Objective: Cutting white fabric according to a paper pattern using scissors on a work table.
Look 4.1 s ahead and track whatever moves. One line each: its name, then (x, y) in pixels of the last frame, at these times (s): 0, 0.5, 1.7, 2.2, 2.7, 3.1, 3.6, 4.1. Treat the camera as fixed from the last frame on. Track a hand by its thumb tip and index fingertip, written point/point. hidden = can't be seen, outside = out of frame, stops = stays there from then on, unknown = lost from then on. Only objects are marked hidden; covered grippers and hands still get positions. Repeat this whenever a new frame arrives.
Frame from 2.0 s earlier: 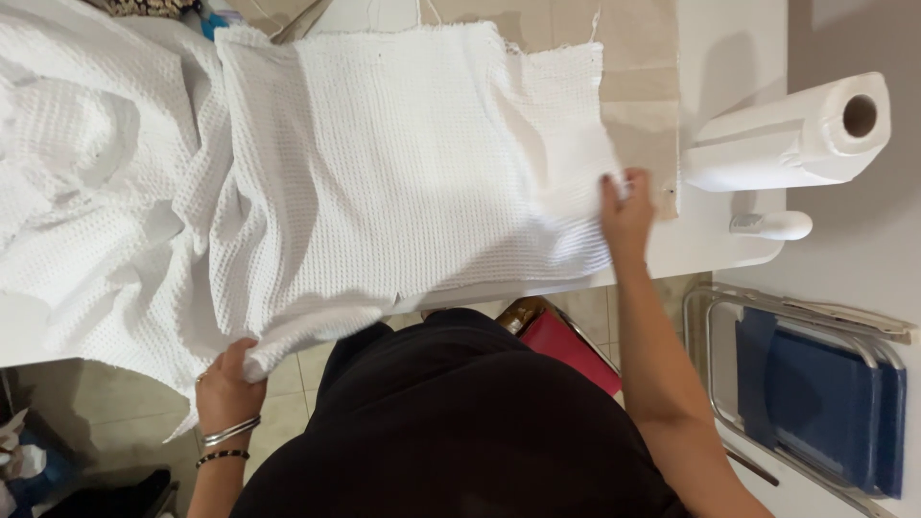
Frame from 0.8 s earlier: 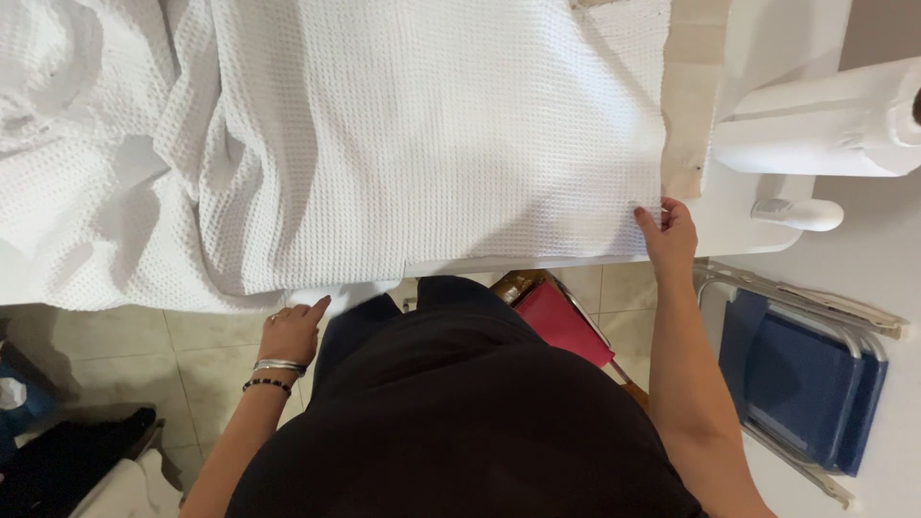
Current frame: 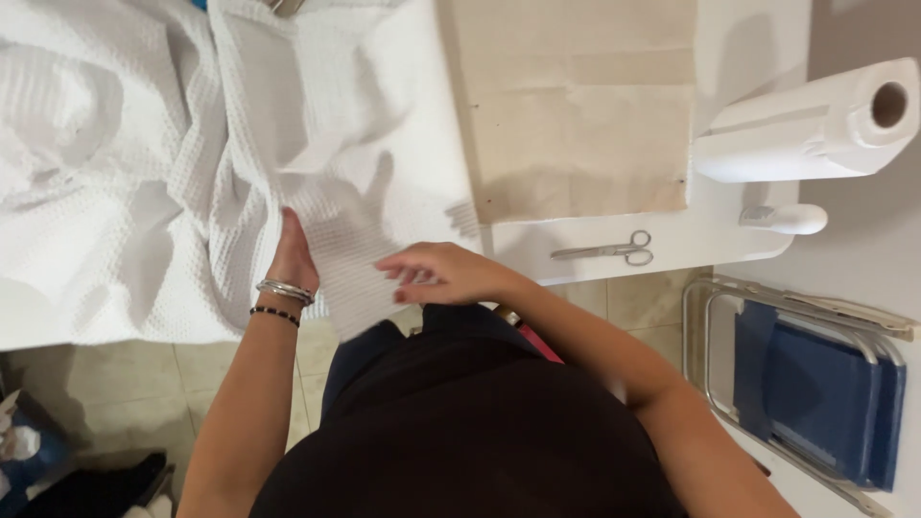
white waffle-weave fabric: (266, 165) (272, 170) (191, 171) (191, 171) (191, 171) (191, 171) (191, 171) (292, 165)
beige paper pattern with pinned fabric backing: (576, 98) (552, 95) (576, 79) (386, 161) outside outside (46, 198) (46, 198)
left hand: (279, 205)/(324, 203) (191, 190)/(196, 210) (485, 163)/(482, 140) (62, 135)/(100, 107) outside outside outside (259, 234)/(209, 208)
right hand: (398, 300)/(380, 266) (675, 193)/(703, 192) (677, 152)/(689, 147) unknown

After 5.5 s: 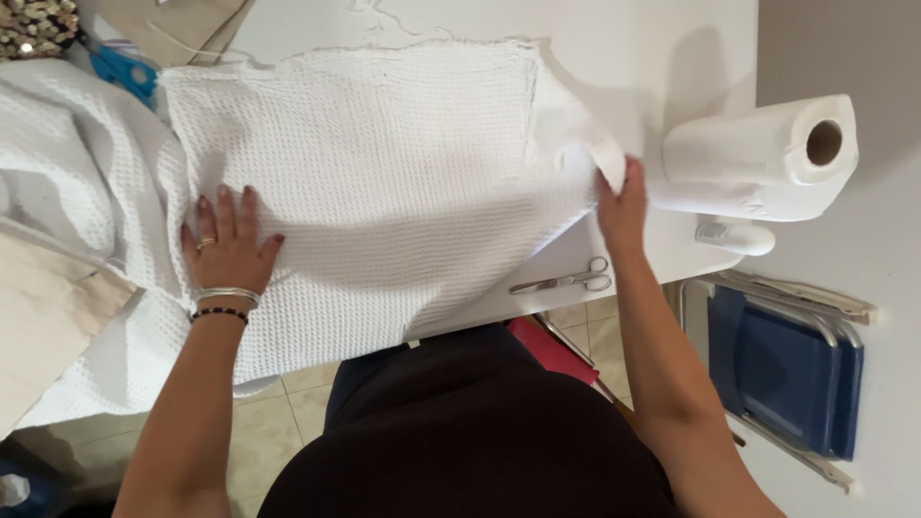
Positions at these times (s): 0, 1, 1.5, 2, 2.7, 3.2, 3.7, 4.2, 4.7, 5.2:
white waffle-weave fabric: (288, 209) (322, 212) (327, 204) (329, 182) (319, 190) (306, 214) (311, 211) (318, 208) (311, 201) (292, 203)
left hand: (278, 237)/(249, 193) (244, 103)/(238, 57) (210, 64)/(194, 53) unknown
right hand: (593, 173)/(609, 158) (583, 132)/(587, 126) (620, 108)/(614, 100) (636, 64)/(646, 65) (602, 224)/(607, 197) (611, 222)/(609, 201) (624, 206)/(637, 200) (623, 222)/(647, 214) (636, 240)/(649, 234) (574, 236)/(587, 221)

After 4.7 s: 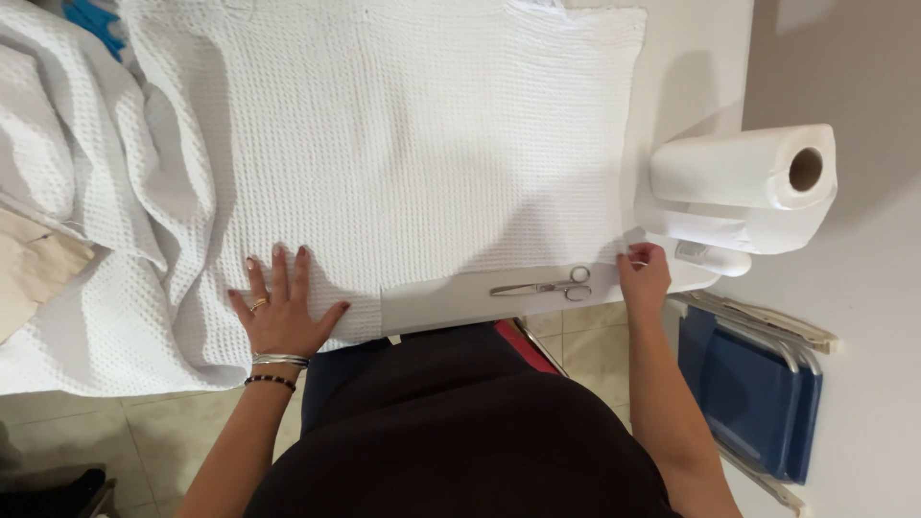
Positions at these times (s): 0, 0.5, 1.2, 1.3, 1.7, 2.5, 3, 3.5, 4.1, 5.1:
white waffle-weave fabric: (302, 187) (238, 201) stops
beige paper pattern with pinned fabric backing: (32, 266) (32, 266) outside outside outside (315, 176) (486, 170) (503, 148) (502, 176) (499, 167)
left hand: (345, 305)/(303, 252) (258, 297)/(226, 266) outside outside outside (180, 285)/(139, 247) (376, 239)/(356, 203) (375, 143)/(362, 92) (380, 131)/(379, 107) (369, 153)/(345, 111)
right hand: (622, 256)/(636, 251) (564, 246)/(577, 232) outside outside outside (561, 203)/(570, 104) (606, 230)/(611, 213) (628, 177)/(632, 167) (617, 190)/(622, 191) (618, 176)/(624, 181)

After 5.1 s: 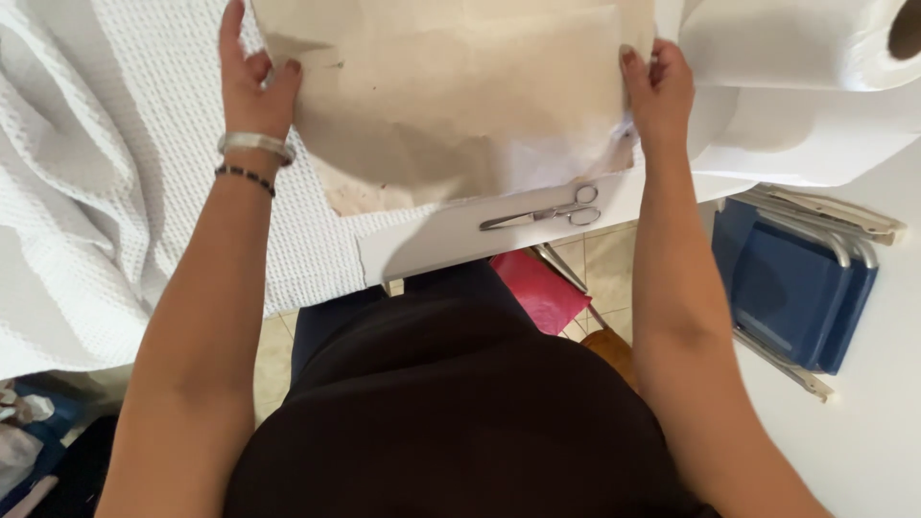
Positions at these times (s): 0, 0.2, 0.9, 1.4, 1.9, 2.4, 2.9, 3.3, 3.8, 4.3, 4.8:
white waffle-weave fabric: (144, 180) (144, 180) (144, 180) (144, 180) (144, 180) (144, 180) (144, 180) (144, 180) (144, 180) (144, 180) (153, 99)
beige paper pattern with pinned fabric backing: (460, 65) (465, 36) (456, 25) (474, 9) (458, 13) (456, 42) (466, 61) (476, 56) (467, 38) (437, 18) outside
left hand: (290, 68)/(239, 11) (323, 139)/(284, 114) (306, 42)/(255, 4) (310, 6)/outside (283, 13)/outside (313, 128)/(301, 123) (357, 223)/(349, 217) (369, 233)/(350, 241) (369, 244)/(345, 253) outside outside
right hand: (629, 54)/(638, 60) (625, 109)/(637, 107) outside outside outside (630, 77)/(644, 62) (632, 143)/(643, 136) (642, 140)/(652, 134) (629, 163)/(650, 138) outside outside

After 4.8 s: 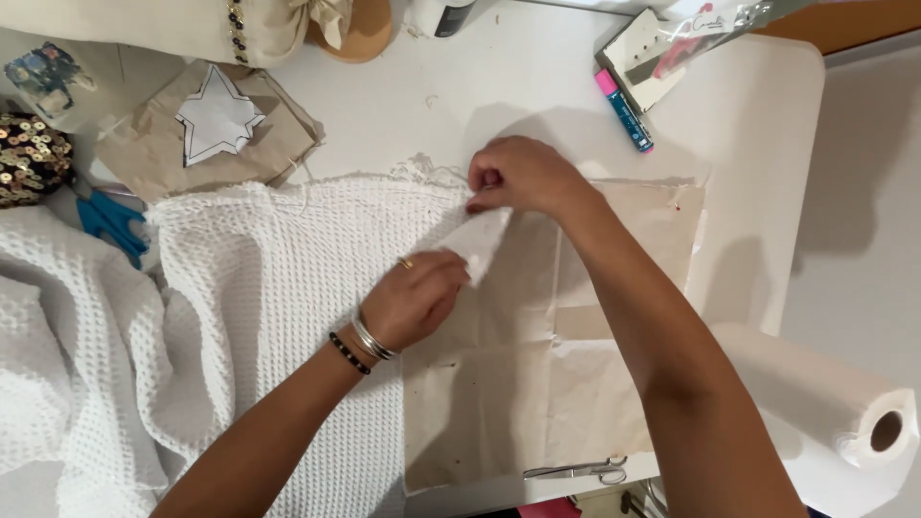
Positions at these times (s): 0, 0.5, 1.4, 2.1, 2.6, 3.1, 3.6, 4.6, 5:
white waffle-weave fabric: (259, 338) (267, 341) (266, 339) (263, 334) (259, 329) (252, 305) (249, 301) stops
beige paper pattern with pinned fabric backing: (544, 331) (538, 330) (535, 331) (548, 317) (552, 323) (556, 330) (549, 325) (563, 334) (565, 341)
left hand: (461, 286)/(468, 269) (444, 276)/(448, 230) (450, 270)/(448, 225) (426, 251)/(447, 238) (437, 257)/(447, 245) (576, 312)/(605, 266) (573, 320)/(607, 270) (579, 322)/(609, 276) (579, 327)/(611, 283)
right hand: (469, 206)/(476, 190) (437, 205)/(442, 188) (444, 201)/(458, 186) (493, 204)/(494, 178) (540, 161)/(549, 153) (551, 183)/(550, 167) (594, 171)/(594, 175) (618, 217)/(624, 201) (634, 161)/(647, 165)

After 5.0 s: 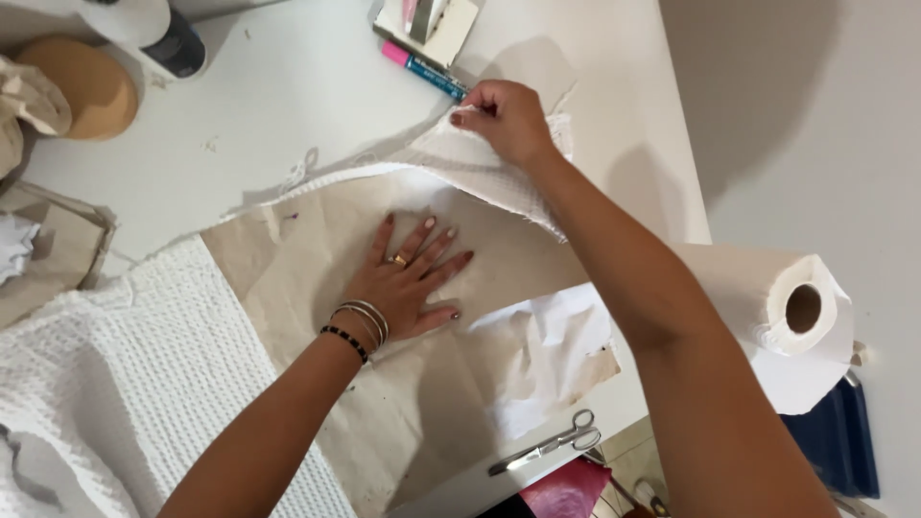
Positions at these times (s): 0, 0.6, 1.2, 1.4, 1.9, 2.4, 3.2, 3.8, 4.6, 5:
white waffle-weave fabric: (151, 388) (161, 397) (158, 378) (156, 371) (161, 366) (158, 369) (154, 405) (155, 408) (112, 465) (112, 465)
beige paper pattern with pinned fabric backing: (443, 328) (443, 323) (439, 316) (446, 313) (453, 311) (454, 310) (431, 312) (415, 329) (405, 322) (422, 386)
left hand: (456, 308)/(469, 252) (502, 245)/(519, 206) (509, 259)/(520, 202) (511, 259)/(521, 201) (512, 258)/(522, 201) (511, 258)/(524, 200) (507, 261)/(519, 201) (406, 316)/(408, 257) (317, 282)/(311, 232) (272, 383)/(234, 365)
right hand: (448, 115)/(463, 114) (440, 128)/(457, 116) (491, 92)/(503, 94) (484, 86)/(499, 90) (528, 87)/(548, 91) (501, 114)/(503, 98) (415, 108)/(430, 106) (372, 170)/(361, 161) (338, 161)/(342, 152) (544, 289)/(533, 268)

